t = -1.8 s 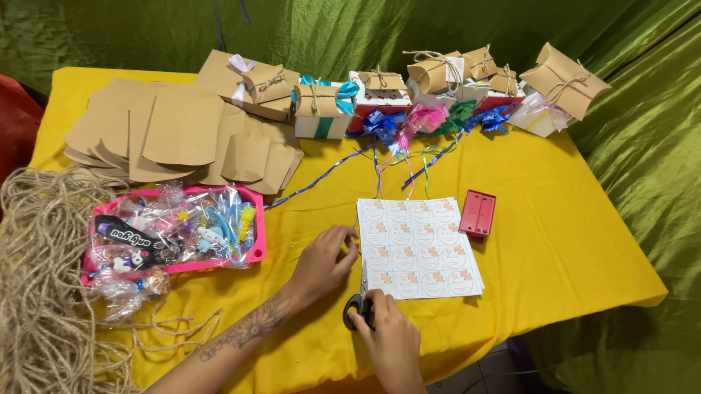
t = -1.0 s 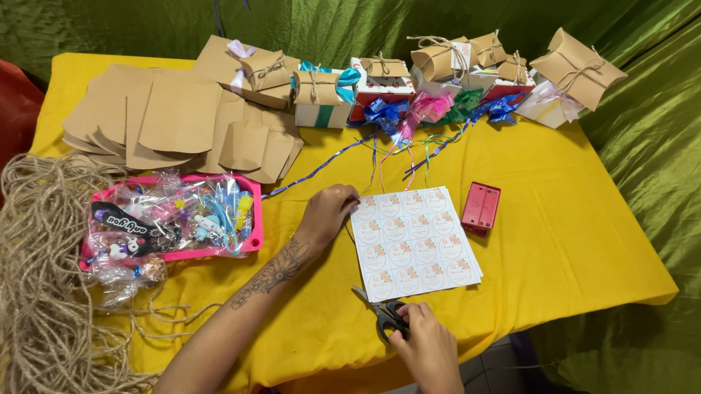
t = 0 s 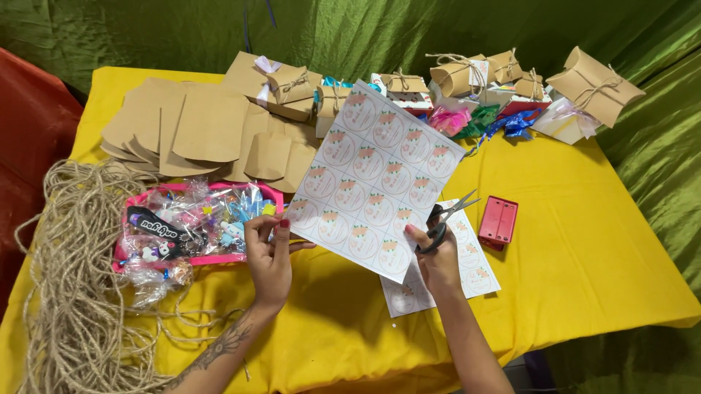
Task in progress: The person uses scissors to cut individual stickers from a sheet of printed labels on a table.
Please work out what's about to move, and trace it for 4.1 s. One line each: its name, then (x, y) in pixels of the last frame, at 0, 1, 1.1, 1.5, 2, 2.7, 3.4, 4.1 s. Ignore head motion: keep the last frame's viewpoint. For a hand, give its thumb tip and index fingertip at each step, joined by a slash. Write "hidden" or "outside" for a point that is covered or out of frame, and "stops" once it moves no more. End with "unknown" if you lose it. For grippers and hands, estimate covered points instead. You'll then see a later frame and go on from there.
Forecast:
black-handled scissors: (442, 219) (384, 224) (365, 245) (337, 278) (325, 284) (329, 279) (329, 274) (331, 273)
floral sticker sheet: (372, 181) (293, 189) (272, 194) (224, 192) (230, 193) (261, 196) (263, 220) (262, 220)
left hand: (280, 226)/(272, 223) (310, 235)/(325, 253) (308, 238)/(323, 250) (278, 235)/(303, 254) (276, 243)/(277, 232) (313, 247)/(331, 279) (310, 246)/(308, 231) (308, 244)/(308, 233)
right hand: (404, 220)/(417, 203) (364, 227)/(362, 220) (346, 249)/(344, 247) (316, 283)/(321, 296) (308, 299)/(313, 301) (312, 289)/(322, 305) (312, 284)/(322, 303) (314, 281)/(333, 303)

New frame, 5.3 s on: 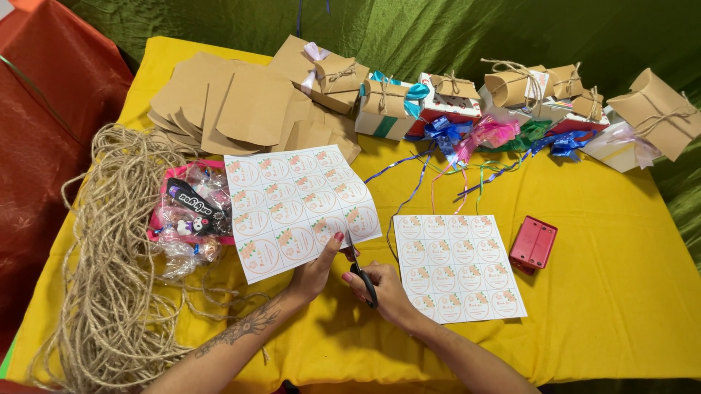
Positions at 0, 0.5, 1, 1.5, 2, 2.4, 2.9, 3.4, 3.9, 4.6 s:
floral sticker sheet: (298, 208) (298, 207) (295, 205) (304, 205) (304, 204) (304, 204) (311, 206) (309, 205) (314, 207) (319, 207)
left hand: (342, 237)/(355, 253) (339, 234)/(353, 254) (336, 254)/(342, 235) (340, 237)/(340, 260) (340, 237)/(340, 260) (340, 238)/(342, 259) (345, 245)/(350, 232) (345, 243)/(348, 231) (345, 258)/(353, 241) (351, 249)/(357, 246)

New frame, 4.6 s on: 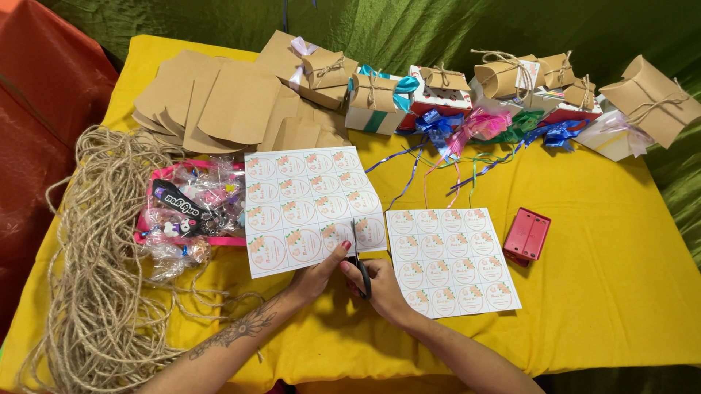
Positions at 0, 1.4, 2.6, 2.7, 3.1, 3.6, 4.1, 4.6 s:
black-handled scissors: (358, 259) (360, 256) (364, 258) (365, 256) (362, 248) (368, 250) stops
floral sticker sheet: (312, 205) (313, 202) (310, 183) (312, 174) (310, 177) (318, 189) stops
left hand: (345, 246)/(351, 243) (350, 248)/(350, 230) (278, 212)/(259, 163) (277, 210)/(263, 166) (291, 201)/(267, 155) (297, 219)/(283, 170) (301, 225)/(290, 173) (304, 223)/(289, 168)
right hand: (342, 263)/(361, 291) (341, 257)/(353, 285) (345, 261)/(362, 287) (342, 260)/(360, 288) (343, 251)/(358, 279) (346, 254)/(356, 276) (347, 250)/(358, 275) (351, 246)/(362, 268)

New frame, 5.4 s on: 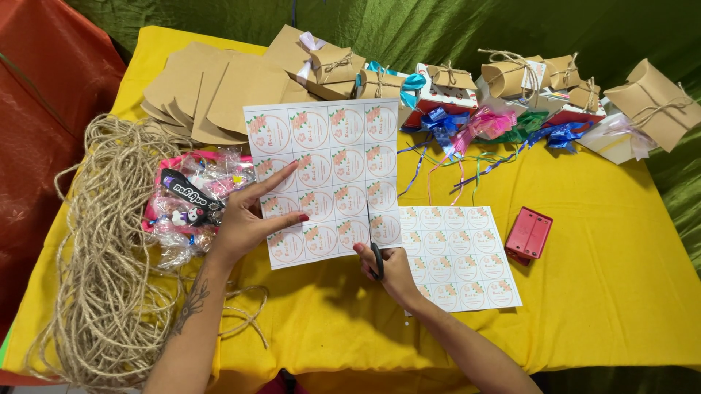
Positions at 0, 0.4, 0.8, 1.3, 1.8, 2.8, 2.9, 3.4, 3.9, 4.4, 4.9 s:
floral sticker sheet: (328, 184) (330, 187) (327, 188) (333, 192) (333, 192) (336, 196) (337, 196) (335, 195) (333, 196) (337, 201) (339, 201)
left hand: (309, 220)/(297, 160) (308, 220)/(299, 160) (308, 225)/(303, 165) (312, 228)/(308, 169) (307, 227)/(303, 163) (310, 229)/(308, 167) (310, 229)/(308, 168) (310, 233)/(307, 172) (308, 234)/(307, 170) (314, 234)/(314, 171) (318, 236)/(317, 172)
right hand: (354, 241)/(366, 271) (355, 247)/(367, 273) (353, 247)/(361, 269) (353, 246)/(358, 267) (354, 252)/(364, 271) (362, 251)/(369, 267) (363, 251)/(370, 268) (357, 243)/(368, 255) (356, 244)/(364, 261) (363, 254)/(379, 246) (365, 252)/(377, 242)

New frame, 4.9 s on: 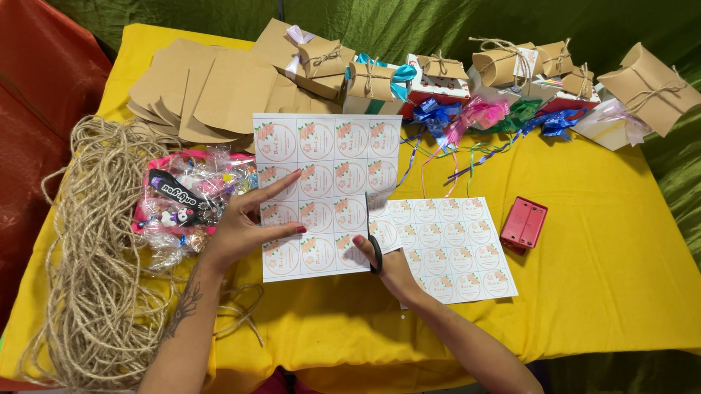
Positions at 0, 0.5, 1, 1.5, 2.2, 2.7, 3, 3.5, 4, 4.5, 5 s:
black-handled scissors: (370, 235) (373, 234) (375, 233) (378, 233) (381, 232) (383, 230) (387, 230) (388, 229) (390, 227) (393, 226) (396, 225)
floral sticker sheet: (328, 196) (330, 200) (335, 203) (339, 208) (341, 205) (343, 209) (343, 212) (342, 213) (343, 216) (346, 219) (346, 222)
left hand: (308, 233)/(304, 167) (310, 239)/(308, 173) (314, 246)/(313, 179) (316, 250)/(317, 183) (318, 247)/(318, 179) (318, 248)/(319, 182) (319, 248)/(321, 180) (322, 246)/(327, 180) (322, 249)/(328, 184) (327, 252)/(334, 187) (326, 254)/(336, 191)
right hand: (359, 247)/(372, 236) (356, 233)/(369, 221) (357, 235)/(357, 240) (362, 234)/(376, 258) (364, 233)/(378, 261) (367, 229)/(381, 257) (371, 228)/(385, 258) (372, 227)/(386, 257) (375, 225)/(387, 253) (377, 221)/(391, 251) (380, 220)/(394, 250)

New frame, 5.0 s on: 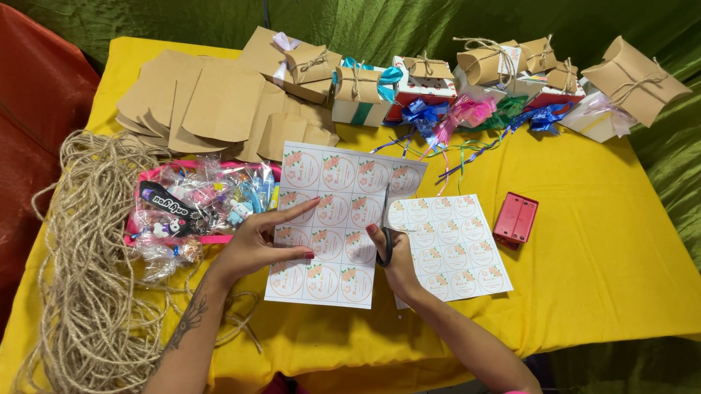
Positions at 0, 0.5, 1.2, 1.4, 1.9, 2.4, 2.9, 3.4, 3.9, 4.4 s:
black-handled scissors: (384, 225) (386, 224) (390, 221) (390, 221) (390, 220) (392, 218) (393, 216) (391, 215) (421, 198) (530, 189)
floral sticker sheet: (332, 224) (332, 227) (332, 231) (331, 231) (332, 234) (333, 234) (333, 236) (333, 235) (355, 202) (483, 164)
left hand: (314, 258)/(320, 194) (316, 260)/(324, 197) (318, 261)/(328, 200) (318, 262)/(327, 201) (319, 265)/(330, 202) (320, 265)/(332, 204) (320, 268)/(333, 206) (318, 265)/(331, 205) (309, 258)/(297, 177) (350, 278)/(364, 250)
right hand: (368, 221)/(384, 250) (370, 220)/(386, 252) (375, 215)/(390, 249) (374, 215)/(390, 250) (376, 214)/(389, 248) (379, 213)/(388, 248) (380, 209)/(389, 245) (375, 210)/(383, 245) (394, 197)/(405, 217) (520, 171)/(513, 190)

